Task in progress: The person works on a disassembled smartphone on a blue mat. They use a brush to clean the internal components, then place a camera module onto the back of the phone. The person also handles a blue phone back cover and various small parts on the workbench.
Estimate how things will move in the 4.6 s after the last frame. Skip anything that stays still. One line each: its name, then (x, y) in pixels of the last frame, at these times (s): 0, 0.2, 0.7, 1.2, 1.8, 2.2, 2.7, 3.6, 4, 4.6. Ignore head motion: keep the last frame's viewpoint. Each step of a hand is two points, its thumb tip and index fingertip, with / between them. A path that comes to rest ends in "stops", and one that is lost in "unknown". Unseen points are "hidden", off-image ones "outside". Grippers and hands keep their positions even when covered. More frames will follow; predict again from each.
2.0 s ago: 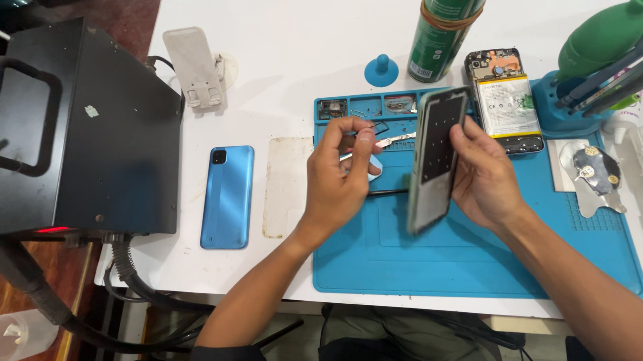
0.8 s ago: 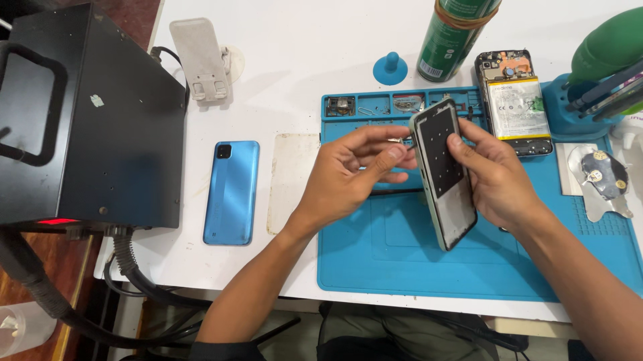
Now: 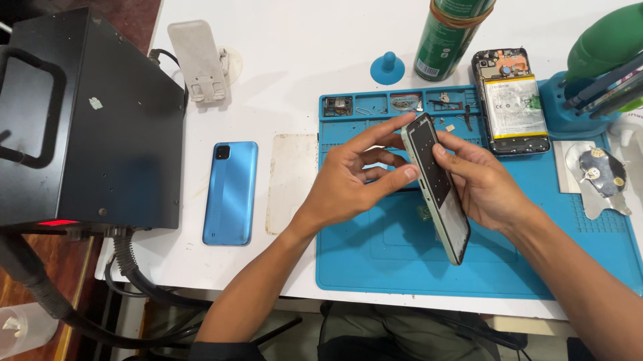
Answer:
disassembled smartphone with pale green frame: (437, 188) (432, 175) (422, 153) (407, 160) (398, 147) (396, 147) (417, 124) (420, 126) (425, 134) (418, 132)
left hand: (410, 175)/(410, 117) (413, 165)/(407, 125) (398, 151)/(404, 132) (372, 136)/(424, 146) (357, 130)/(420, 139) (361, 135)/(414, 140) (402, 162)/(384, 114) (402, 162)/(385, 115) (409, 167)/(391, 120) (406, 168)/(394, 133)
right hand: (441, 147)/(416, 136) (446, 138)/(430, 131) (437, 150)/(447, 139) (418, 178)/(430, 128) (406, 187)/(409, 140) (407, 176)/(413, 128) (426, 178)/(417, 142) (431, 165)/(424, 145) (440, 147)/(424, 143) (434, 155)/(419, 139)

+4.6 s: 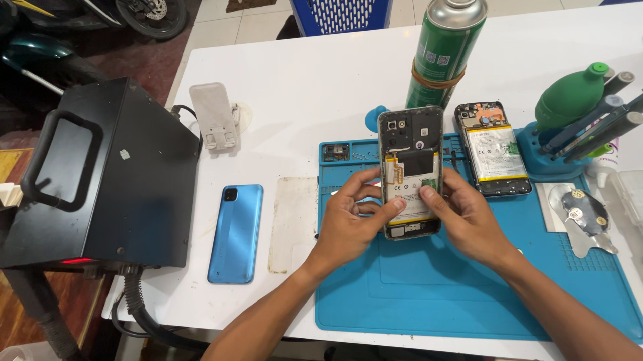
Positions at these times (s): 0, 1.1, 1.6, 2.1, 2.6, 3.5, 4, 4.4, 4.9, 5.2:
disassembled smartphone with pale green frame: (411, 173) (422, 199) (421, 204) (418, 202) (437, 188) (443, 186) (435, 185) (416, 193) stops
clear plastic phone back cover: (294, 224) (294, 224) (294, 224) (294, 224) (336, 206) (398, 199) (405, 188) (416, 195) stops
left hand: (400, 205)/(390, 173) (421, 246)/(417, 213) (329, 229)/(305, 214) (309, 239)/(266, 216) (321, 203)/(309, 181) (377, 155)/(384, 149) (382, 158)/(386, 152) (392, 165)/(386, 160) (383, 163)/(387, 159) (380, 163)/(385, 159)
right hand: (426, 194)/(413, 179) (420, 210)/(420, 167) (428, 205)/(401, 200) (423, 208)/(400, 194) (452, 194)/(417, 174) (429, 196)/(443, 162) (450, 188)/(445, 152) (435, 193)/(432, 159) (422, 200)/(431, 160) (420, 203)/(429, 160)

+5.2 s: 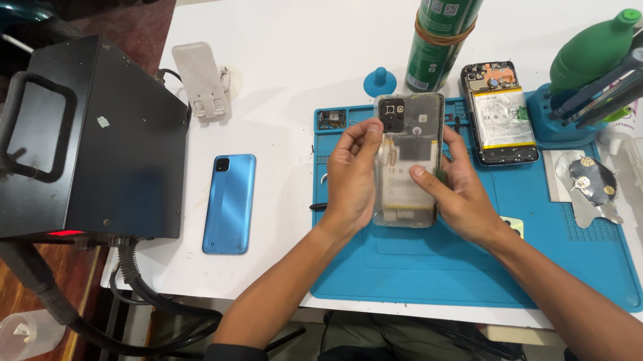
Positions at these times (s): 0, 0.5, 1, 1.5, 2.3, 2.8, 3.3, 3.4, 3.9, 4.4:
disassembled smartphone with pale green frame: (411, 158) (420, 150) (479, 141) (506, 141) (467, 184) (466, 182) (464, 181) stops
clear plastic phone back cover: (408, 160) (420, 150) (483, 141) (511, 141) (471, 184) (470, 182) (468, 181) stops
pale green camera lens cover: (512, 227) (512, 227) (512, 227) (505, 241) (417, 149) (421, 152) (416, 153) (418, 151) (439, 158) (415, 161)
left hand: (374, 129)/(380, 125) (385, 135)/(384, 132) (491, 239)/(475, 227) (501, 257)/(494, 229) (408, 147)/(408, 126) (411, 157)/(412, 135) (417, 163)/(414, 147) (419, 167)/(414, 143) (424, 169)/(433, 151) (409, 158)/(419, 138)
right hand: (416, 171)/(427, 125) (428, 157)/(433, 121) (489, 140)/(491, 112) (520, 142)/(528, 115) (437, 205)/(488, 133) (441, 201)/(490, 125) (442, 203)/(491, 120) (441, 203)/(492, 120) (436, 206)/(492, 118) (435, 206)/(491, 120)

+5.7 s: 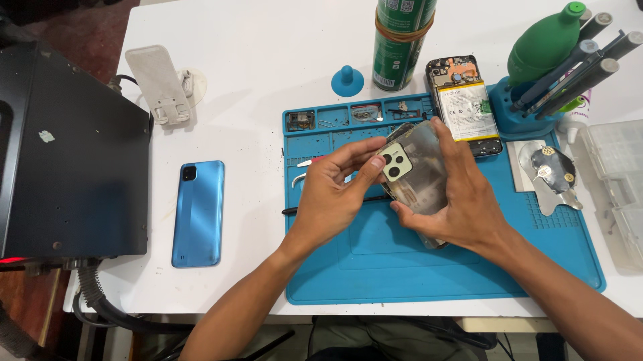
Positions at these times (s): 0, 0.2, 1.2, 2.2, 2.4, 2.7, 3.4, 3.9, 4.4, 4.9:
disassembled smartphone with pale green frame: (420, 183) (419, 183) (420, 187) (418, 191) (418, 191) (413, 189) (412, 190) (414, 195) (409, 190) (397, 174)
clear plastic phone back cover: (422, 183) (421, 183) (420, 187) (418, 191) (418, 191) (413, 189) (412, 190) (414, 195) (409, 190) (397, 174)
pale green camera lens cover: (394, 161) (395, 162) (393, 171) (391, 167) (391, 166) (387, 161) (392, 159) (398, 162) (398, 151) (377, 135)
left hand: (380, 162)/(386, 141) (380, 161)/(387, 141) (382, 175)/(388, 150) (391, 179)/(395, 158) (388, 180)/(394, 153) (384, 174)/(389, 153) (381, 172)/(393, 148) (380, 170)/(398, 154) (391, 172)/(396, 141) (376, 163)/(375, 127)
right hand: (397, 211)/(439, 119) (396, 212)/(438, 119) (398, 218)/(434, 125) (428, 176)/(422, 154) (426, 175)/(423, 159) (419, 164)/(414, 148) (408, 158)/(415, 121) (418, 150)/(412, 140) (427, 139)/(414, 141) (405, 161)/(397, 149)

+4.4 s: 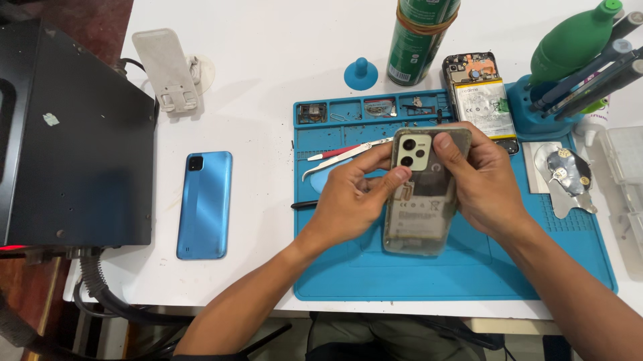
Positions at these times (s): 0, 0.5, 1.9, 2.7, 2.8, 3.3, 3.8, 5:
disassembled smartphone with pale green frame: (424, 192) (411, 174) (410, 149) (368, 168) (359, 165) (351, 164) (363, 173) (350, 159)
clear plastic phone back cover: (424, 192) (411, 174) (410, 149) (368, 168) (359, 165) (351, 164) (363, 173) (358, 163)
pale green camera lens cover: (413, 151) (391, 134) (379, 114) (327, 138) (319, 135) (311, 134) (328, 141) (315, 129)
left hand: (407, 173)/(412, 141) (391, 163)/(390, 126) (392, 169)/(376, 106) (350, 134)/(360, 137) (342, 133)/(353, 133) (335, 129)/(346, 127) (350, 138)/(344, 129) (334, 120)/(329, 114)
right hand: (443, 140)/(429, 141) (420, 162)/(410, 149) (455, 143)/(425, 150) (404, 190)/(385, 183) (402, 197)/(384, 195) (401, 203)/(381, 200) (402, 191)/(384, 180) (390, 191)/(380, 172)

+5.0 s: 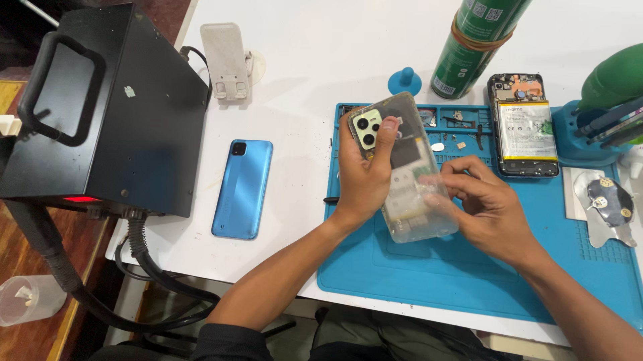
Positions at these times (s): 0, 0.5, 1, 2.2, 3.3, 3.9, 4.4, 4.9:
disassembled smartphone with pale green frame: (398, 163) (395, 162) (410, 170) (424, 197) (418, 200) (409, 192) (408, 188) (411, 186)
clear plastic phone back cover: (404, 168) (397, 162) (410, 170) (424, 197) (418, 200) (409, 192) (408, 188) (411, 186)
pale green camera lens cover: (368, 129) (361, 125) (384, 136) (415, 164) (408, 164) (393, 149) (390, 148) (396, 149)
left hand: (389, 123)/(383, 117) (384, 119)/(380, 117) (406, 133)/(402, 130) (416, 151)/(419, 164) (420, 149)/(414, 168) (405, 134)/(408, 148) (431, 151)/(416, 141) (396, 143)/(405, 140)
right hand: (432, 201)/(424, 180) (452, 203)/(441, 169) (441, 198)/(435, 196) (455, 172)/(454, 176) (460, 176)/(441, 177) (433, 202)/(429, 188) (440, 196)/(428, 191) (434, 199)/(423, 193)

